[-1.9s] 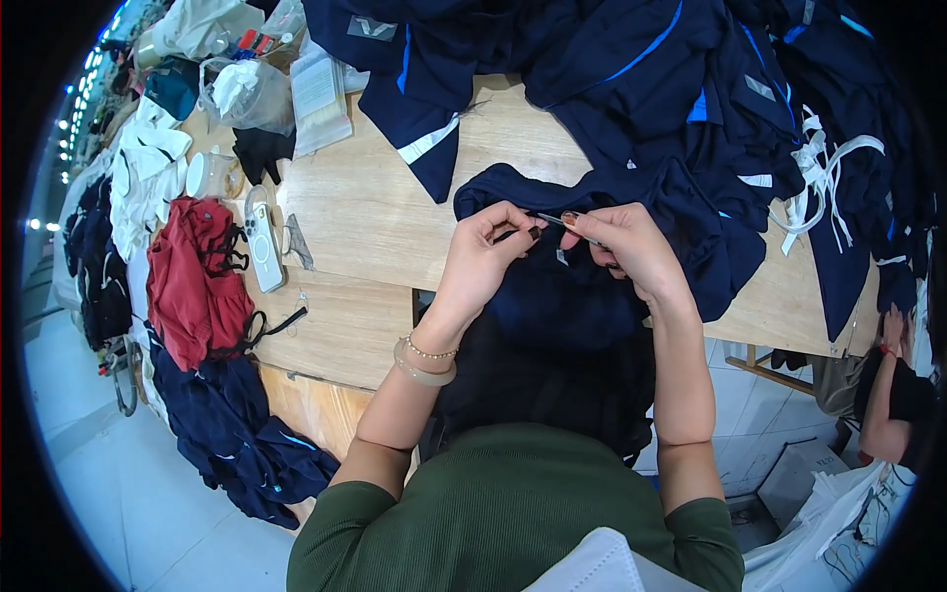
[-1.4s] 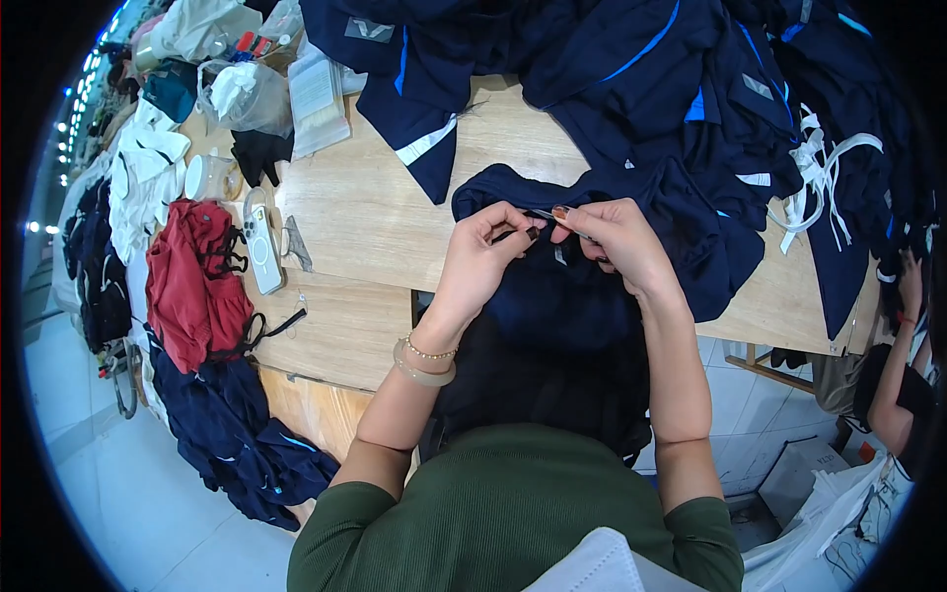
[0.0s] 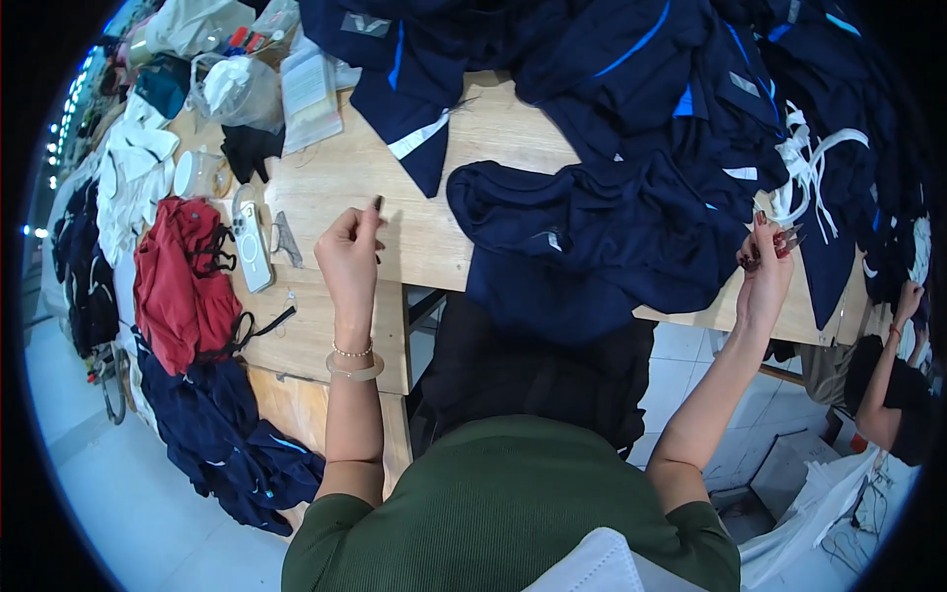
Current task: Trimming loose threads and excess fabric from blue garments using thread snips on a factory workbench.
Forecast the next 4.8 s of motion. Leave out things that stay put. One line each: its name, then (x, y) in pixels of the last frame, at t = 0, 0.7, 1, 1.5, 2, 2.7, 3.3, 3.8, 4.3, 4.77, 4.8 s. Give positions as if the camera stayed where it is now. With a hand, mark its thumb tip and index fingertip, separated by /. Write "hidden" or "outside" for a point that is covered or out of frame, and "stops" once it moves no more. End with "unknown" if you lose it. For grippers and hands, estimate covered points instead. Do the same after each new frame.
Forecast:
navy shorts with light blue stripes: (592, 241) (585, 239) (581, 242) (571, 240) (573, 238) (579, 235) (577, 246) (576, 245) (606, 243) stops
red-handled thread snips: (783, 240) (724, 218) (717, 213) (711, 215) (712, 217) (732, 216) hidden hidden (658, 288) (602, 246) (605, 238)
left hand: (370, 213)/(379, 212) (429, 181)/(450, 184) (442, 183)/(461, 190) (439, 175)/(457, 170) (426, 177)/(451, 165) (444, 198)/(442, 172) (425, 224)/(416, 230) (428, 219)/(416, 230) (545, 273)/(521, 286) (597, 275)/(583, 267) (601, 275)/(588, 266)
right hand: (766, 218)/(759, 232) (705, 213)/(699, 244) (702, 205)/(693, 227) (704, 207)/(688, 213) (707, 207)/(694, 198) (695, 225)/(706, 215) (717, 264)/(724, 264) (715, 256)/(723, 262) (623, 289)/(599, 276) (577, 247)/(562, 215) (577, 247)/(560, 215)

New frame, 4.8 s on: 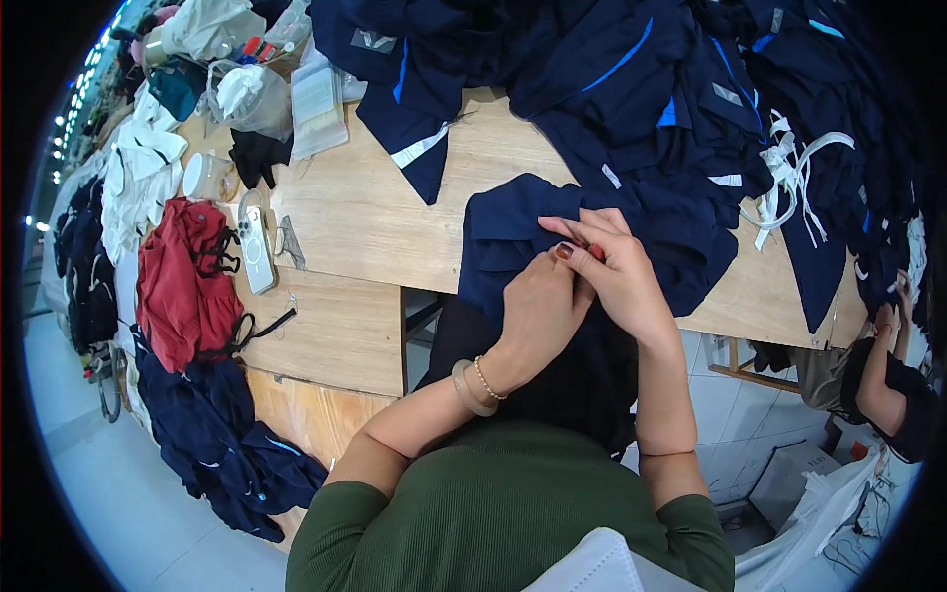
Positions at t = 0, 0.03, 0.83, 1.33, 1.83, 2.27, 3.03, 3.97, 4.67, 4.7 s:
navy shorts with light blue stripes: (592, 252) (592, 251) (626, 227) (580, 238) (577, 240) (562, 236) (558, 227) (559, 230) stops
red-handled thread snips: (589, 247) (592, 239) (889, 289) (750, 247) (755, 248) (740, 235) (696, 232) (625, 246) (700, 209) (699, 209)
left hand: (586, 278)/(573, 270) (590, 277)/(577, 269) (312, 194)/(318, 185) (377, 187)/(383, 187) (407, 238)/(392, 246) (439, 207)/(434, 193) (583, 245)/(584, 246) (585, 234)/(585, 234) (349, 191)/(369, 195) (334, 199)/(354, 205)
right hand: (566, 249)/(551, 219) (566, 248)/(549, 219) (863, 266)/(870, 211) (720, 235)/(730, 204) (729, 236)/(735, 205) (726, 227)/(731, 202) (694, 238)/(698, 233) (633, 246)/(641, 246) (689, 221)/(701, 214) (687, 222)/(700, 214)

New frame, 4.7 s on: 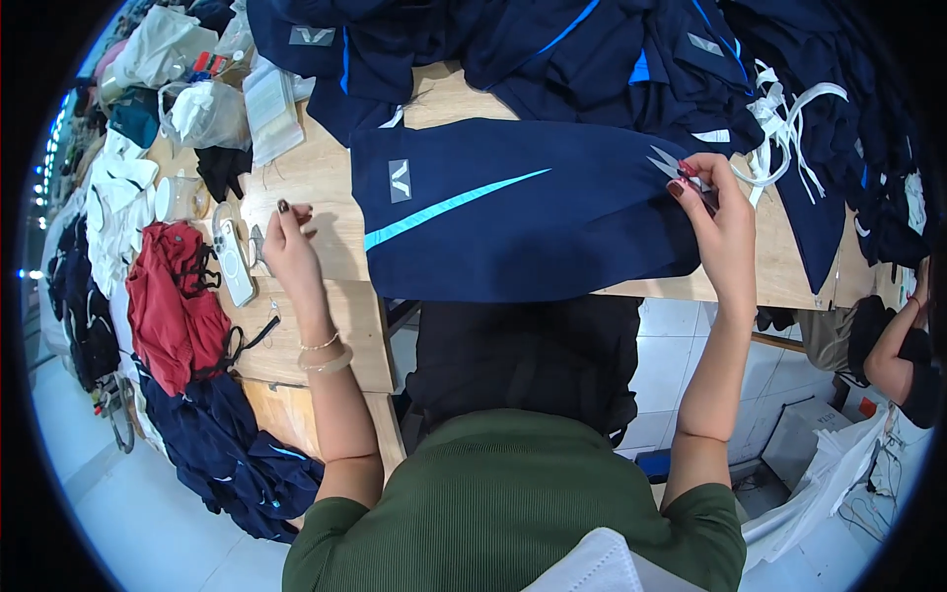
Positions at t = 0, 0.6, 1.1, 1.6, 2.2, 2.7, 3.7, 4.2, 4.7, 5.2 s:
navy shorts with light blue stripes: (530, 210) (512, 211) (566, 202) (590, 201) (575, 205) (577, 206) (574, 197) (579, 194) stops
red-handled thread snips: (681, 170) (584, 225) (703, 130) (763, 170) (722, 234) (722, 252) (642, 228) (632, 226) (651, 224) (618, 219)
left hand: (294, 205)/(316, 207) (369, 220)/(375, 222) (506, 228)/(497, 212) (491, 155)/(488, 158) (501, 240)/(508, 227) (505, 193)/(515, 198) (532, 208)/(545, 219) (542, 209)/(560, 216) (535, 199)/(549, 206) (537, 195)/(550, 203)
right hand: (669, 185)/(682, 175) (555, 220)/(545, 211) (660, 117)/(657, 113) (739, 153)/(738, 162) (707, 251)/(696, 238) (708, 267)/(696, 254) (633, 244)/(657, 214) (626, 245)/(647, 211) (638, 244)/(659, 211) (615, 233)/(636, 205)

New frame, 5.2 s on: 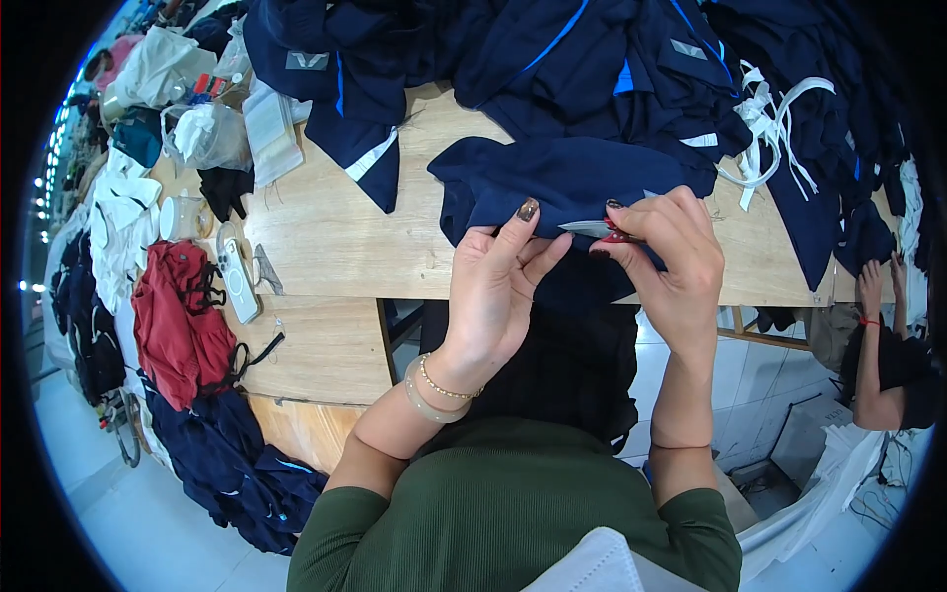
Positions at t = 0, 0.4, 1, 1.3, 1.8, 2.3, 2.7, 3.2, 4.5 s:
navy shorts with light blue stripes: (570, 204) (569, 198) (570, 199) (569, 202) (569, 213) (590, 220) (586, 222) stops
red-handled thread snips: (604, 229) (606, 243) (629, 235) (635, 244) (686, 245) (695, 208) (669, 170) (642, 226) (723, 201)
left hand: (524, 210)/(537, 217) (523, 212)/(532, 211) (524, 213)/(533, 207) (525, 214)/(536, 208) (434, 195)/(467, 185) (589, 231)/(594, 174) (572, 207)/(584, 216) (546, 171)/(567, 185) (498, 173)/(510, 156)
right hand: (602, 243)/(620, 215) (584, 249)/(613, 233) (596, 238)/(632, 218) (606, 242)/(615, 226) (657, 231)/(662, 223) (662, 203)/(655, 214) (646, 167)/(642, 165) (632, 232)/(655, 208) (717, 211)/(724, 192)

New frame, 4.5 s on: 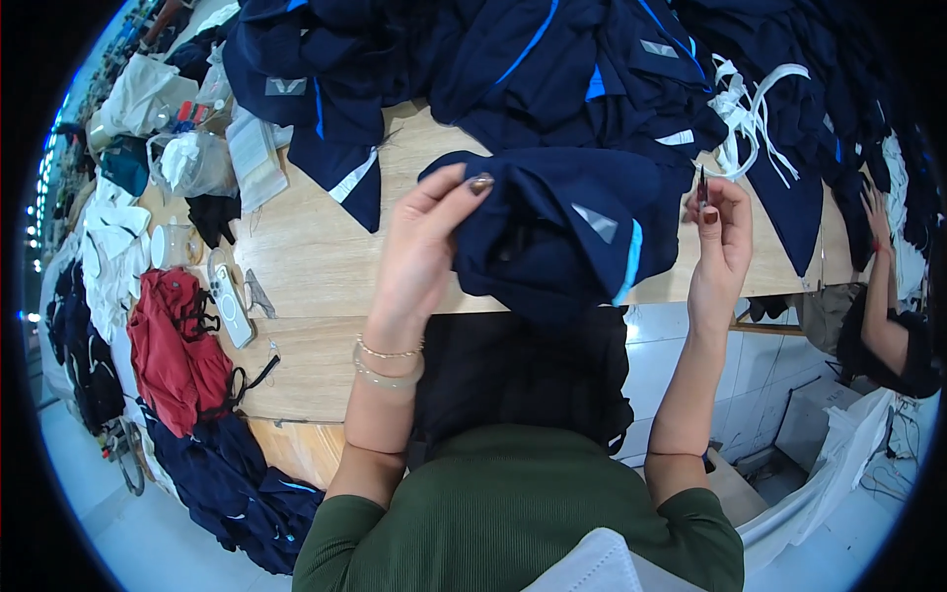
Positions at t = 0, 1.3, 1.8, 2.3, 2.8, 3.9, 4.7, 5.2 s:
navy shorts with light blue stripes: (562, 229) (332, 470) (552, 110) (546, 162) (540, 275) (506, 215) (509, 211) (499, 212)
red-handled thread snips: (701, 197) hidden (843, 69) (669, 219) (825, 259) (690, 169) (660, 145) (542, 170)

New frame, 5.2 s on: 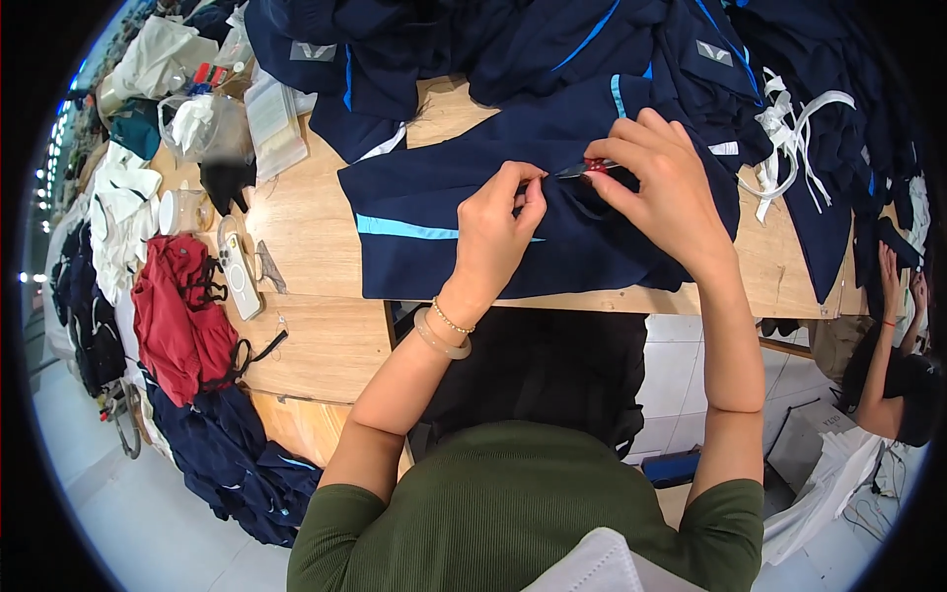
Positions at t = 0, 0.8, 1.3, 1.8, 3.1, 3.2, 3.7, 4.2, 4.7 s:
navy shorts with light blue stripes: (540, 207) (539, 202) (518, 206) (512, 206) (607, 200) (600, 198) (592, 198) stops
red-handled thread snips: (589, 167) (605, 133) (654, 198) (679, 210) (772, 212) (752, 226) (688, 263) (632, 279) (649, 259)
left hand: (537, 182)/(536, 175) (456, 158)/(460, 150) (356, 215)/(361, 213) (345, 195)/(343, 194) (484, 209)/(478, 183) (492, 233)/(488, 202) (471, 221)/(490, 222) (487, 217)/(503, 210) (515, 223)/(538, 220)
right hand: (601, 175)/(606, 162) (615, 148)/(617, 123) (660, 188)/(643, 172) (645, 208)/(642, 228) (724, 201)/(732, 209) (710, 220)/(720, 223) (673, 244)/(676, 225) (614, 261)/(619, 240) (650, 269)/(651, 254)

